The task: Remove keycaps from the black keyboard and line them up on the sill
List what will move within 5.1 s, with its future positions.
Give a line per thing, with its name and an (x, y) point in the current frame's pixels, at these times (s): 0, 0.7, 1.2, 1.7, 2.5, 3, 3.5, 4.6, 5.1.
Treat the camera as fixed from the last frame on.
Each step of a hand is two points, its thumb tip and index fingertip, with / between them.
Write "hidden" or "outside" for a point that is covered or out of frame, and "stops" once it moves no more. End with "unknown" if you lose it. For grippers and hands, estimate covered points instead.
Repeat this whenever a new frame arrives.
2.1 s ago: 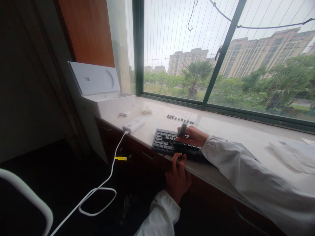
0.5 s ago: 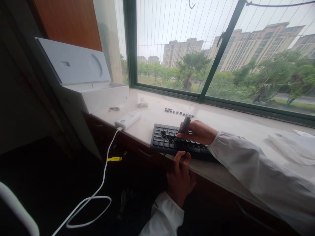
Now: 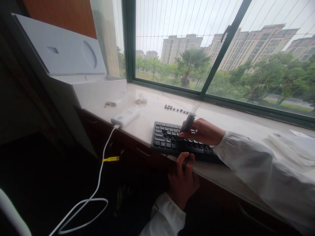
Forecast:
dark keycap puller with wire loop: (188, 124) (186, 124) (188, 125) (187, 127) (189, 132) (201, 116) (190, 130) (184, 134) (195, 118)
right hand: (179, 136)/(183, 136) (180, 136)/(185, 136) (181, 136)/(185, 137) (181, 139)/(185, 138) (182, 141)/(185, 139) (190, 126)/(193, 128) (187, 135)/(189, 138) (184, 140)/(184, 142) (188, 119)/(188, 128)

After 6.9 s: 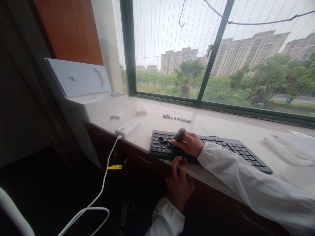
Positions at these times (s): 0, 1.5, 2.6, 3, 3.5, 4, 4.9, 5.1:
dark keycap puller with wire loop: (180, 136) (180, 138) (181, 135) (180, 137) (179, 138) (183, 133) (180, 129) (179, 130)

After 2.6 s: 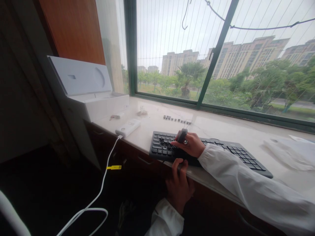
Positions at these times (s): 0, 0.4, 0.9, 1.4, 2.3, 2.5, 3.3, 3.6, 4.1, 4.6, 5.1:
dark keycap puller with wire loop: (182, 136) (181, 138) (180, 139) (184, 134) (181, 131) (181, 132) (182, 133) (179, 133) (176, 133) (176, 133) (179, 132)

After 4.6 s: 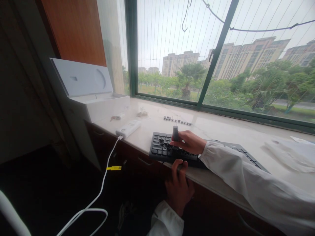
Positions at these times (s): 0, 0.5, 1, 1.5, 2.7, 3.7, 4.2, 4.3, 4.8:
dark keycap puller with wire loop: (175, 134) (178, 133) (176, 133) (176, 134) (180, 136) (182, 137) (180, 140) (179, 142) (183, 137)

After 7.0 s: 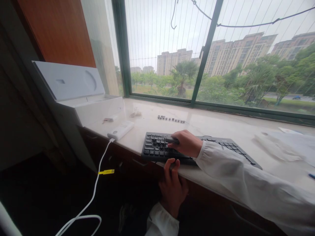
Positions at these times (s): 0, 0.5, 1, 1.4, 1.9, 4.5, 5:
dark keycap puller with wire loop: (172, 140) (171, 140) (170, 144) (182, 124) (201, 114) (169, 111) (160, 109)
right hand: (169, 143)/(174, 144) (169, 146)/(174, 147) (167, 147)/(172, 150) (176, 128)/(176, 132) (196, 118)/(198, 121) (167, 115)/(168, 115) (158, 112)/(161, 112)

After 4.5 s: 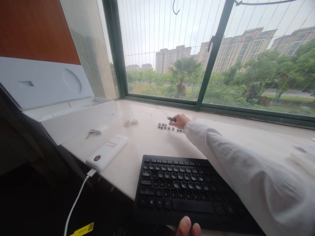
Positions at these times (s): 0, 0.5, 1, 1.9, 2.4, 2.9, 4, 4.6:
dark keycap puller with wire loop: (172, 119) (161, 116) (174, 132) (207, 188) (200, 171) (196, 161) (187, 161) (188, 159)
right hand: (170, 124)/(171, 124) (158, 120)/(162, 120) (167, 136)/(169, 140) (186, 191)/(187, 184) (183, 178)/(183, 167) (185, 169)/(182, 158) (178, 182)/(176, 173) (178, 183)/(180, 177)

